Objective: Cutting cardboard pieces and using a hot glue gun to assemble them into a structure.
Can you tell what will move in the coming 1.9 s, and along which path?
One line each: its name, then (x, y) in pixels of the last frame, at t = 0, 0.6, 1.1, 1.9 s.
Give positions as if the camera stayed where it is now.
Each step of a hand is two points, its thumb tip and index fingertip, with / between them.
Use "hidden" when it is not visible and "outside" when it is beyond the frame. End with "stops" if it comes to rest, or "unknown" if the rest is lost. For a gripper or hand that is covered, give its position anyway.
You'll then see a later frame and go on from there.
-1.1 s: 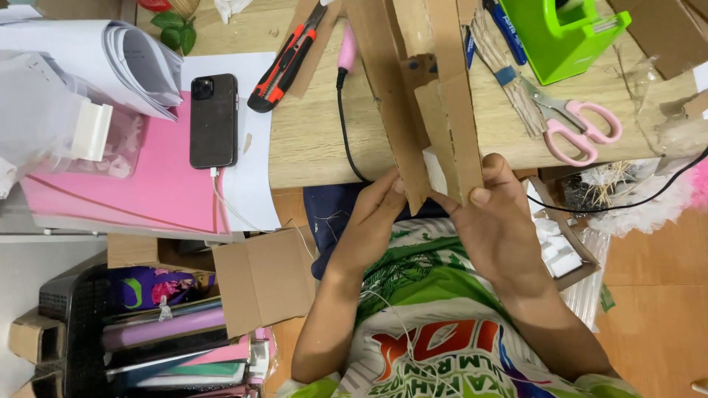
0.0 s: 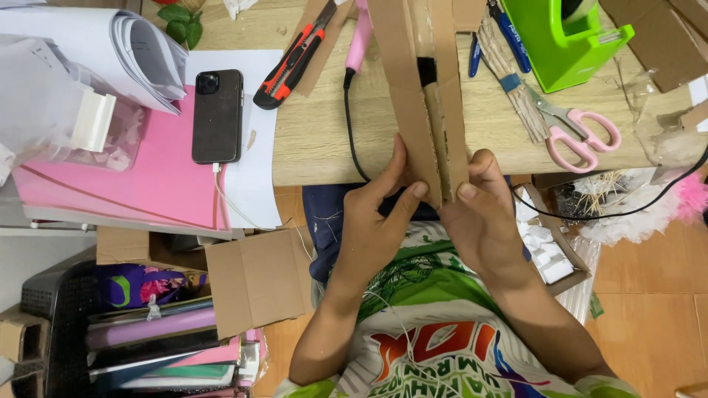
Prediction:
long folded cardboard box structure: (423, 83) (427, 94) (580, 114) (561, 118)
pink hot glue gun: (361, 31) (361, 31) (361, 31) (337, 30)
left hand: (420, 184)/(397, 135) (407, 189)/(404, 139) (421, 119)/(440, 103) (349, 54)/(342, 50)
right hand: (461, 185)/(472, 173) (450, 198)/(437, 154) (488, 221)/(490, 155) (442, 152)/(453, 114)

